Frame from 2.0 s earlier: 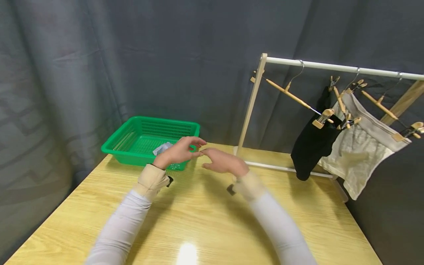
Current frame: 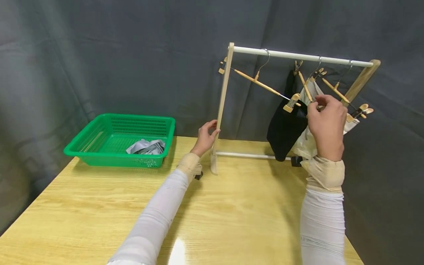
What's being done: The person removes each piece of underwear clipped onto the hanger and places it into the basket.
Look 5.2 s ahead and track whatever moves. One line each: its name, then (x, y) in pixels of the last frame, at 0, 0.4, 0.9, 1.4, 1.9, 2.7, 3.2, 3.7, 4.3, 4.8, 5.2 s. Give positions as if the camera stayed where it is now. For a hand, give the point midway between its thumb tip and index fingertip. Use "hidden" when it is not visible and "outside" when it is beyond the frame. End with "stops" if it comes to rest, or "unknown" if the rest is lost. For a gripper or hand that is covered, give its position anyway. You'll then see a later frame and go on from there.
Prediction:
black underwear: (285, 127) (282, 125) (282, 122) (286, 128) (274, 156) (266, 175) (264, 180) (245, 179) (230, 176) (224, 174) (224, 173)
wooden clip hanger: (305, 87) (305, 85) (306, 83) (312, 87) (289, 122) (254, 140) (251, 144) (234, 149) (229, 145) (231, 143) (232, 143)
left hand: (222, 125) (221, 124) (221, 124) (221, 125) (221, 125) (221, 124) (217, 125) (209, 148) (203, 142) (203, 140) (196, 136)
right hand: (322, 97) (316, 100) (317, 97) (326, 104) (307, 135) (281, 152) (280, 156) (266, 156) (245, 147) (234, 146) (235, 146)

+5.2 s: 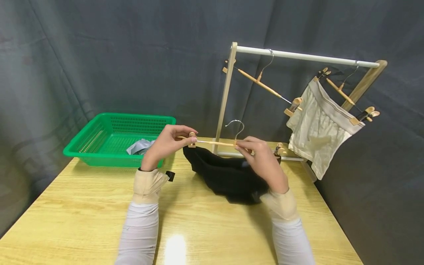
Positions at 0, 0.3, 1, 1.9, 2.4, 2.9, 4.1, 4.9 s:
black underwear: (227, 177) (227, 177) (236, 186) (237, 187) (241, 182) (240, 182) (239, 193) (239, 193)
wooden clip hanger: (235, 145) (236, 145) (235, 144) (229, 144) (220, 139) (218, 138) (218, 138) (225, 144)
left hand: (198, 138) (198, 138) (200, 136) (222, 146) (213, 140) (211, 139) (211, 140) (218, 145)
right hand: (238, 148) (239, 147) (239, 147) (238, 146) (262, 140) (262, 143) (263, 145) (250, 143)

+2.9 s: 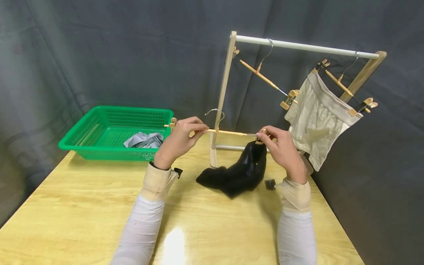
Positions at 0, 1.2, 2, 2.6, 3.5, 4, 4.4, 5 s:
black underwear: (239, 175) (237, 186) stops
wooden clip hanger: (216, 131) (216, 131) (223, 137) (229, 138) (258, 141) (271, 143) (277, 144) (285, 138)
left hand: (209, 132) (209, 133) (216, 138) (222, 141) (215, 116) (220, 112) (221, 115) (220, 116)
right hand: (260, 136) (262, 137) (248, 135) (236, 143) (267, 144) (280, 146) (286, 149) (294, 140)

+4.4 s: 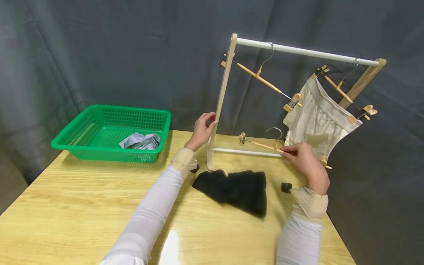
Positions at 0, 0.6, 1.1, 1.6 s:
wooden clip hanger: (276, 149) (284, 142) (307, 114) (314, 85)
right hand: (285, 153) (293, 145) (316, 115) (327, 85)

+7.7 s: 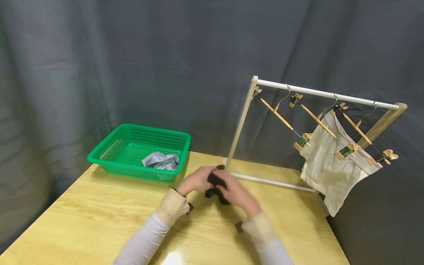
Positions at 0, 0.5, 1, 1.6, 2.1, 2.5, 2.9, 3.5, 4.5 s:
black underwear: (217, 183) (195, 155) (167, 146) (164, 158) stops
left hand: (217, 183) (195, 151) (168, 141) (163, 156) (165, 162) (164, 162) (165, 160) (194, 154) (234, 152)
right hand: (217, 181) (194, 153) (164, 143) (164, 162) (164, 164) (164, 167) (165, 162) (203, 166) (324, 156)

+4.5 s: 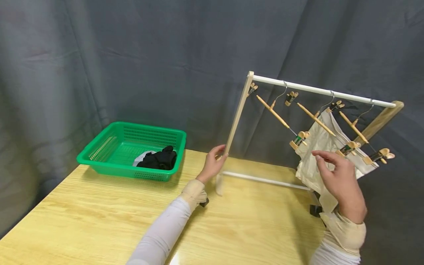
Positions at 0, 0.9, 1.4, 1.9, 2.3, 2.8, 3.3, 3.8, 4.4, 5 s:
beige underwear: (325, 151) (329, 160) (325, 157) (325, 152) (325, 156) (316, 164) (291, 185) (289, 190) (275, 191) (257, 188)
wooden clip hanger: (354, 127) (352, 126) (352, 125) (357, 122) (358, 125) (343, 136) (300, 158) (279, 163) (262, 163) (248, 162)
left hand: (229, 150) (229, 152) (229, 151) (229, 152) (229, 152) (230, 152) (229, 152) (229, 152) (226, 151) (214, 152)
right hand: (319, 155) (376, 137) (371, 139) (375, 137) (377, 142) (360, 157) (319, 174) (306, 177) (293, 176) (277, 173)

